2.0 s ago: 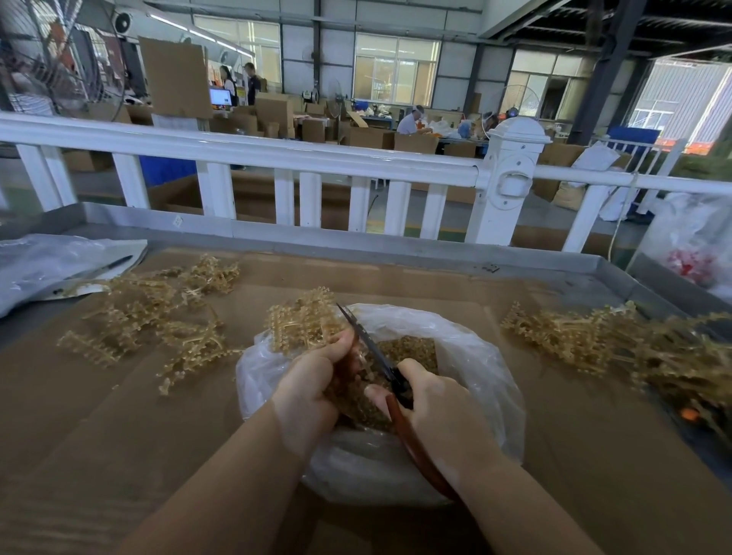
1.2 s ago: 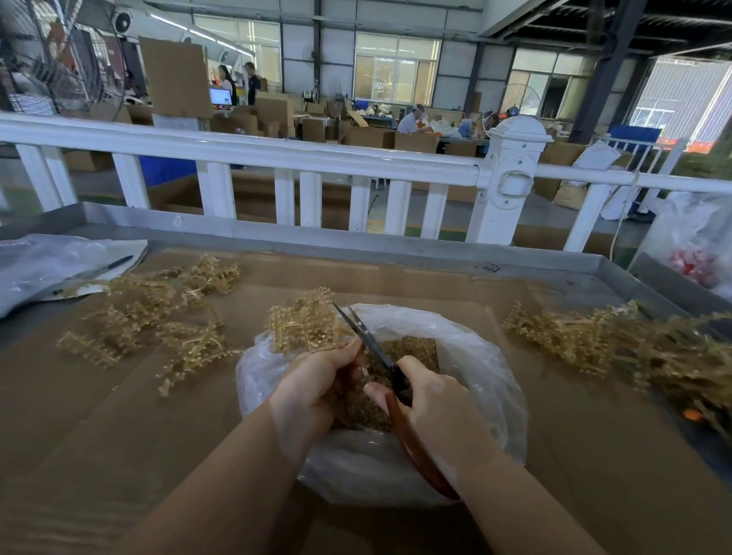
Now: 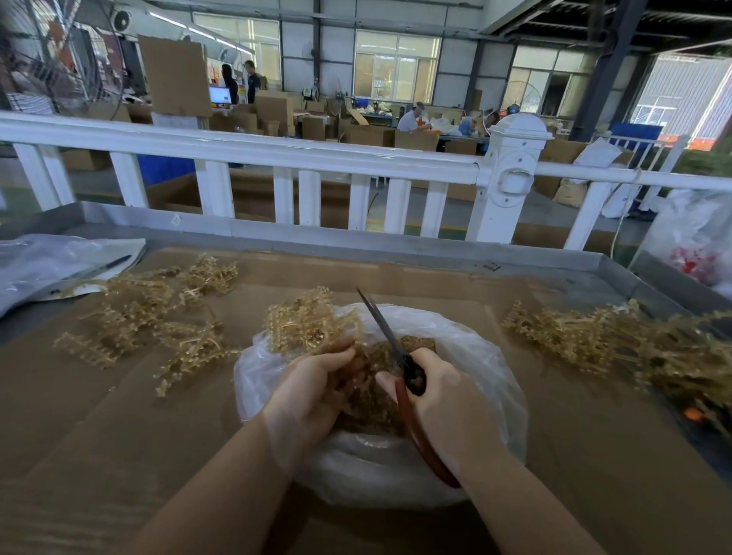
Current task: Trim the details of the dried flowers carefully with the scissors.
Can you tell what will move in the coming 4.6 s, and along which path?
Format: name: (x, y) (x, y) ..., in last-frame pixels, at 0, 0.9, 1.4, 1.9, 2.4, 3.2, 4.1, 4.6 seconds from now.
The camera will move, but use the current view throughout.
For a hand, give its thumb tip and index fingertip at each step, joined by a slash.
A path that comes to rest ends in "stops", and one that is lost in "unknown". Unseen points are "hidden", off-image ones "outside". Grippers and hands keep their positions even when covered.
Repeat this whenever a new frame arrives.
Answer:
red-handled scissors: (409, 375) (408, 382) (407, 382) (408, 382) (411, 379) (413, 394) stops
golden dried flower sprig: (360, 357) (364, 355) (364, 359) (366, 354) (361, 330) (338, 311) (347, 318) (349, 317)
left hand: (357, 360)/(367, 345) (365, 383)/(346, 355) (369, 383)/(358, 367) (374, 382)/(361, 368) (369, 361)/(358, 334) (350, 341)/(344, 311) (355, 355)/(346, 308) (360, 355)/(350, 308)
right hand: (376, 369)/(398, 378) (392, 382)/(400, 361) (392, 383)/(403, 353) (393, 383)/(405, 350) (386, 380)/(396, 360) (376, 392)/(400, 395) (379, 390)/(402, 405) (377, 386)/(406, 402)

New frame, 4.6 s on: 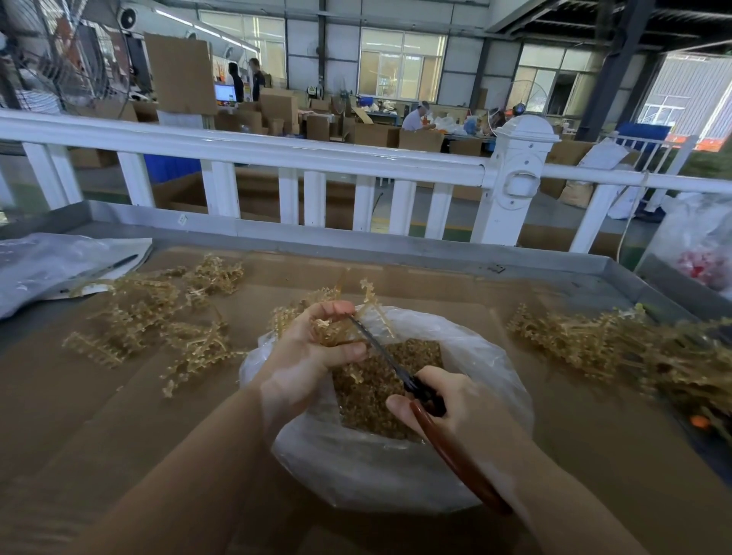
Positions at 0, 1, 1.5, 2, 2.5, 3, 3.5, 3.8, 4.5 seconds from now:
left hand: (366, 360)/(356, 312) (362, 363)/(353, 314) (364, 366)/(359, 315) (363, 368)/(360, 317) (363, 367)/(360, 317) (362, 365)/(358, 317) (365, 362)/(357, 315) (346, 349)/(342, 326) (351, 352)/(349, 327)

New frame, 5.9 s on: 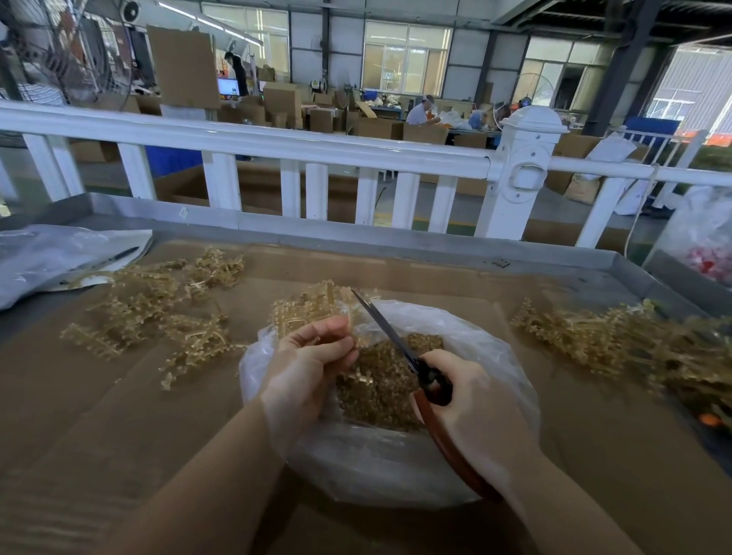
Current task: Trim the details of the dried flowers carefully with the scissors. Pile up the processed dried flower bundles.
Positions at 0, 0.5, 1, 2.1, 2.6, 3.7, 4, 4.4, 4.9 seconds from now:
red-handled scissors: (428, 381) (429, 388) (426, 389) (427, 388) (425, 398) (426, 390) (426, 388) stops
golden dried flower sprig: (350, 330) (337, 316) (353, 313) (371, 316) (360, 337) (364, 338) (367, 329) (369, 330) (373, 331)
left hand: (355, 347)/(349, 325) (334, 326)/(331, 308) (344, 333)/(341, 303) (358, 334)/(357, 312) (348, 306)/(345, 311) (365, 335)/(354, 314) (371, 332)/(357, 321) (366, 329)/(359, 314) (372, 328)/(362, 311)
right hand: (407, 387)/(406, 384) (407, 388)/(407, 382) (397, 395)/(402, 383) (390, 389)/(411, 397) (391, 407)/(413, 410) (392, 393)/(408, 403) (393, 392)/(414, 404) (395, 390)/(416, 404) (398, 379)/(412, 395)

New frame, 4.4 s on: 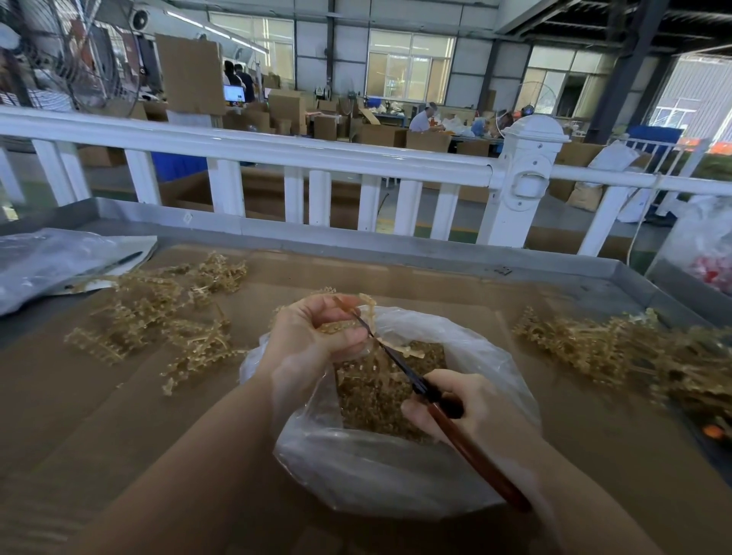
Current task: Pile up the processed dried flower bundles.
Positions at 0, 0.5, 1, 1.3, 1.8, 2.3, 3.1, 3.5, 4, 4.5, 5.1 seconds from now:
red-handled scissors: (430, 396) (430, 392) (428, 394) (422, 394) (423, 392) (431, 375) (416, 409) (414, 414) (422, 420) stops
golden dried flower sprig: (369, 338) (374, 338) (375, 340) (368, 340) (374, 344) (367, 338) (361, 358) (356, 356) (347, 352) (338, 344) (343, 331)
left hand: (366, 337)/(360, 321) (373, 335)/(363, 319) (373, 341)/(364, 309) (369, 341)/(356, 316) (370, 345)/(350, 311) (359, 331)/(341, 310) (366, 377)/(355, 349) (356, 375)/(341, 346) (346, 369)/(336, 339) (334, 366)/(332, 333) (333, 353)/(332, 321)
right hand: (396, 399)/(416, 413) (398, 388)/(412, 404) (393, 389)/(408, 407) (390, 391)/(408, 413) (391, 386)/(407, 408) (398, 383)/(411, 388) (380, 409)/(404, 398) (380, 410)/(403, 393) (383, 421)/(404, 428) (383, 431)/(404, 440) (386, 431)/(405, 442)

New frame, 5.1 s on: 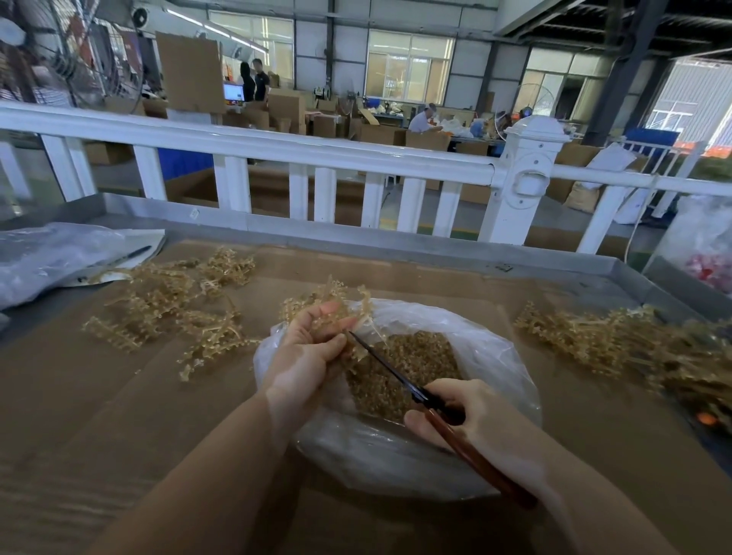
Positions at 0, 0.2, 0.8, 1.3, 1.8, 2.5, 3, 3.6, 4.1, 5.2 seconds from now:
red-handled scissors: (430, 403) (434, 397) (434, 394) (429, 396) (425, 397) (411, 399) (413, 390) (425, 380) (435, 371) (434, 339)
golden dried flower sprig: (353, 320) (354, 310) (363, 305) (355, 304) (354, 306) (352, 308) (360, 312) (362, 317) (360, 315) (397, 331)
left hand: (343, 342)/(343, 310) (339, 325)/(340, 292) (348, 318)/(351, 283) (353, 319)/(346, 288) (357, 331)/(346, 296) (349, 335)/(350, 304) (358, 339)/(357, 307) (365, 351)/(356, 302) (364, 347)/(345, 305) (388, 360)/(386, 322)
right hand: (397, 411)/(415, 423) (402, 405)/(415, 417) (400, 404)/(416, 415) (392, 396)/(406, 411) (390, 392)/(412, 414) (379, 385)/(410, 434) (378, 373)/(410, 419) (386, 385)/(407, 384) (402, 369)/(413, 377) (401, 345)/(411, 331)

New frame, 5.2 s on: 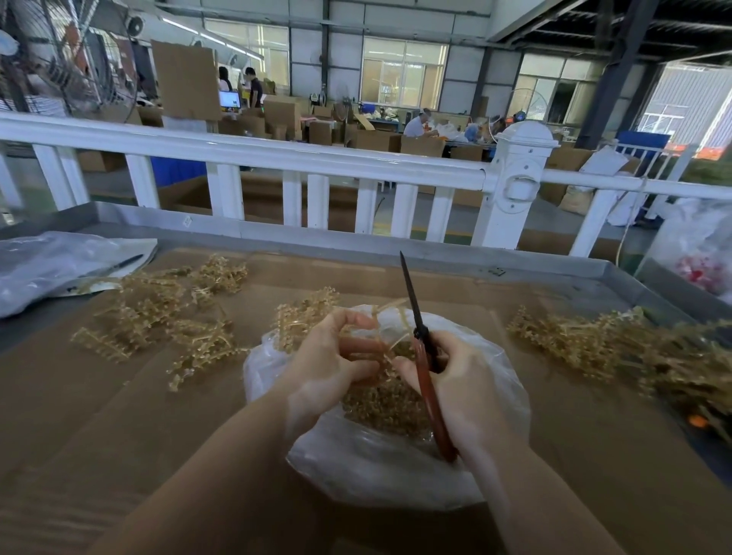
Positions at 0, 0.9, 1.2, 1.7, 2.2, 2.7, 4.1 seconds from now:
red-handled scissors: (423, 347) (438, 342) (427, 347) (421, 357) (421, 397) (406, 411) (403, 420)
golden dried flower sprig: (387, 339) (388, 343) (387, 357) (376, 373) (371, 374) (358, 383) (353, 378)
left hand: (379, 368)/(375, 329) (372, 353)/(383, 354) (365, 353)/(375, 353) (367, 379)/(364, 360) (362, 385)/(356, 354) (356, 383)/(349, 368) (348, 366)/(345, 352)
right hand: (391, 353)/(400, 339) (398, 350)/(415, 331) (399, 360)/(414, 348) (386, 355)/(398, 355) (384, 411)/(402, 392) (376, 433)/(394, 386) (371, 434)/(388, 389)

